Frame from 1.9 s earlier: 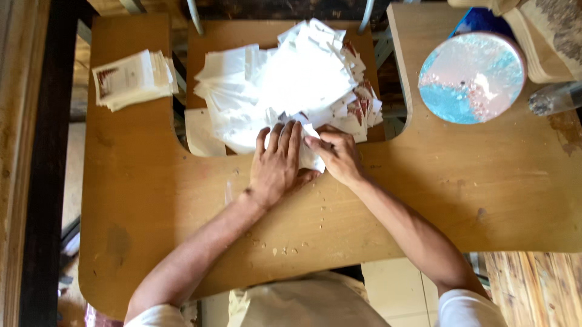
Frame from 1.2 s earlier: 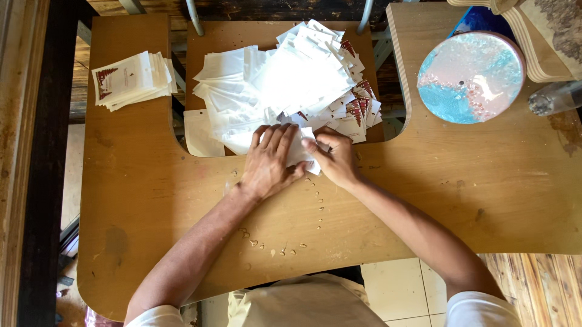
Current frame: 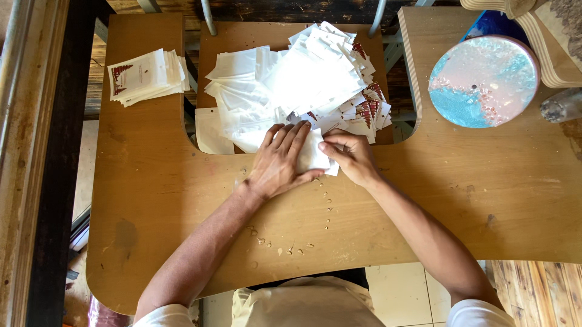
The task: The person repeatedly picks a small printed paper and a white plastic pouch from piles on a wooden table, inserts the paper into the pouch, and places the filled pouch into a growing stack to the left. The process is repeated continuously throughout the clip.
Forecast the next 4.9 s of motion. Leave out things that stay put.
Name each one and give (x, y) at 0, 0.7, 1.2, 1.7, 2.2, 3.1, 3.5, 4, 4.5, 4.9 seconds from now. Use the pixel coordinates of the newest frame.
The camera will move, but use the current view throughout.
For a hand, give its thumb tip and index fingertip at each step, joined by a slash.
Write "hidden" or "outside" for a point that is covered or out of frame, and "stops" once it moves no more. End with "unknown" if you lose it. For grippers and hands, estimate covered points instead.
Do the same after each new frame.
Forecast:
white plastic pouch: (302, 151) (298, 150) (293, 145) (291, 145) (291, 145) (288, 147) (290, 150) (296, 153) (298, 160) (311, 142)
paper card with red print: (331, 169) (331, 169) (338, 134) (328, 144) (330, 145) (329, 146) (325, 150) (322, 154) (323, 158) (331, 148)
left hand: (324, 173)/(307, 126) (328, 173)/(314, 130) (320, 163)/(303, 120) (319, 166)/(304, 123) (319, 165)/(304, 122) (319, 166)/(307, 126) (319, 172)/(310, 129) (326, 176)/(317, 132) (330, 183)/(324, 145) (291, 134)/(288, 123)
right hand: (322, 148)/(318, 151) (321, 151)/(320, 156) (338, 135)/(338, 125) (333, 143)/(331, 126) (337, 140)/(333, 125) (335, 143)/(331, 128) (332, 148)/(328, 131) (328, 145)/(325, 125) (318, 161)/(314, 153) (328, 146)/(326, 138)

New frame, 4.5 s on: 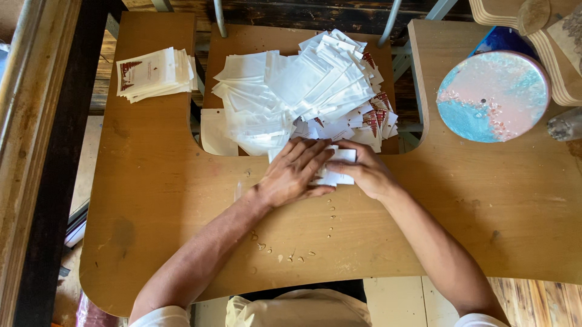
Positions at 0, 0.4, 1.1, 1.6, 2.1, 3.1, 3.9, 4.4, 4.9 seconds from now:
white plastic pouch: (305, 165) (318, 147) (317, 155) (321, 158) (322, 160) (316, 178) (310, 168) (246, 161) (168, 130)
paper card with red print: (334, 163) (341, 154) (334, 157) (330, 159) (322, 160) (314, 184) (307, 175) (244, 162) (165, 130)
left hand: (336, 190)/(332, 152) (298, 139)/(296, 127) (306, 159)/(302, 162) (319, 161)/(309, 167) (312, 154)/(305, 167) (314, 163)/(309, 169) (307, 145)/(310, 150) (250, 134)/(257, 133) (159, 106)/(161, 94)
right hand: (325, 167)/(320, 159) (335, 153)/(333, 145) (332, 164)/(336, 165) (332, 165)/(335, 168) (339, 165)/(341, 170) (324, 165)/(324, 163) (329, 157)/(335, 166) (325, 164)/(327, 170) (320, 167)/(319, 169)

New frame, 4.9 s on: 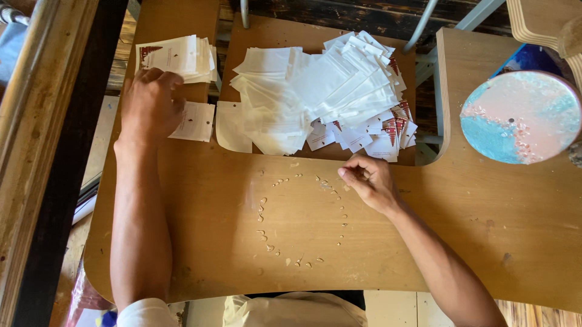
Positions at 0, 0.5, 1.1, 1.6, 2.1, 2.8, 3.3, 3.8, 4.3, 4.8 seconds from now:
white plastic pouch: (185, 121) (179, 114) (179, 103) (170, 104) stops
paper card with red print: (182, 121) (177, 114) (177, 103) (166, 104) stops
white plastic pouch: hidden hidden hidden hidden (345, 69) (352, 118) (350, 187) (352, 186) (340, 150) (334, 149)
paper card with red print: hidden hidden hidden hidden hidden hidden (404, 134) (409, 132) (396, 137) (361, 174)
left hand: (178, 96)/(181, 84) (175, 131)/(174, 106) (180, 120)/(169, 96) (259, 102)/(251, 78) (348, 88)/(329, 45) (356, 146)/(363, 85) (358, 215)/(365, 174) (364, 212)/(367, 174) (346, 174)/(351, 137) (336, 170)/(349, 135)
right hand: (339, 175)/(337, 177) (340, 175)/(339, 178) (340, 177)/(339, 179) (337, 174)/(335, 176) (341, 173)/(339, 177) (412, 126)/(415, 122) (392, 145)/(407, 137) (420, 133)/(424, 125) (404, 135)/(408, 117) (361, 161)/(351, 146)

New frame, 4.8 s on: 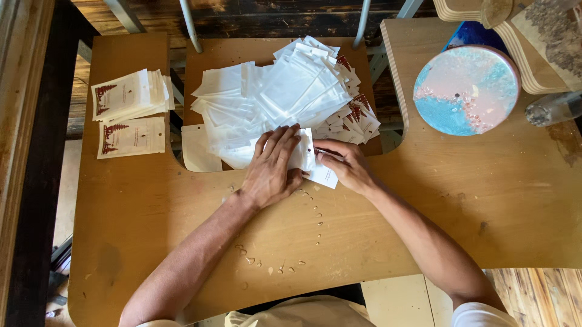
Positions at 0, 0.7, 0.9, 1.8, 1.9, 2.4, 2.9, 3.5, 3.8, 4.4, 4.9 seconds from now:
white plastic pouch: (289, 152) (291, 159) (291, 159) (280, 152) (280, 151) (283, 154) (287, 159) (289, 159) (295, 162) (298, 156) (303, 162)
paper card with red print: (322, 171) (322, 182) (322, 182) (320, 150) (323, 149) (321, 149) (318, 158) (314, 154) (311, 159) (309, 155) (303, 162)
left hand: (296, 171)/(299, 136) (314, 177)/(300, 137) (314, 176)/(302, 141) (307, 168)/(290, 130) (307, 169)/(290, 129) (309, 172)/(296, 134) (312, 178)/(301, 139) (312, 177)/(298, 137) (319, 185)/(309, 142) (292, 159)/(285, 164) (293, 160)/(281, 172)
right hand: (320, 158)/(308, 145) (305, 162)/(313, 168) (307, 163)/(317, 167) (323, 152)/(320, 133) (326, 148)/(319, 130) (325, 152)/(325, 131) (325, 157)/(319, 147) (329, 147)/(327, 148) (317, 160)/(310, 148) (315, 153)/(312, 146) (313, 164)/(322, 172)

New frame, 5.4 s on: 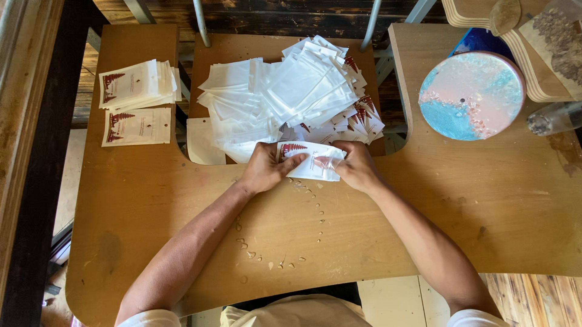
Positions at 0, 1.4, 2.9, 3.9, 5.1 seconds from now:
white plastic pouch: (311, 161) (309, 180) (143, 126) (142, 129) (135, 129)
paper card with red print: (307, 161) (308, 185) (141, 127) (139, 129) (130, 129)
left hand: (308, 157)/(289, 170) (304, 162)/(300, 165) (134, 113)/(149, 103) (130, 115)/(74, 86) (317, 76)/(293, 34)
right hand: (322, 161)/(323, 168) (311, 163)/(315, 168) (307, 162)/(305, 167) (309, 159)/(308, 163) (317, 156)/(314, 158)

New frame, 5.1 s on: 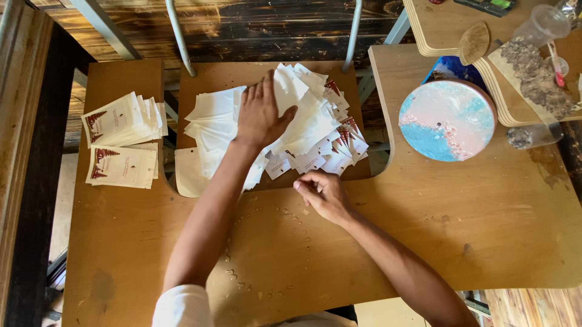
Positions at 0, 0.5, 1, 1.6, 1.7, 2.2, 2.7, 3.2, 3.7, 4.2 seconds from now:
white plastic pouch: (282, 95) (303, 199) (304, 204) (297, 201) (294, 198) (280, 187) stops
paper card with red print: hidden (349, 140) (344, 156) (347, 151) (354, 148) (313, 200) (314, 213) (328, 173) (316, 182) (315, 186)
left hand: (296, 110)/(269, 73) (309, 222)/(310, 182) (318, 227)/(308, 183) (305, 225)/(303, 180) (301, 223)/(299, 177) (292, 208)/(281, 163) (292, 210)/(287, 168) (292, 208)/(288, 168) (291, 205)/(282, 163) (292, 208)/(287, 167)
right hand: (298, 189)/(296, 191) (342, 156)/(352, 153) (350, 156)/(350, 148) (360, 147)/(357, 142) (372, 144)/(364, 141) (318, 180)/(309, 177) (302, 194)/(300, 193) (337, 157)/(340, 152) (312, 177)/(311, 166) (314, 180)/(309, 170)

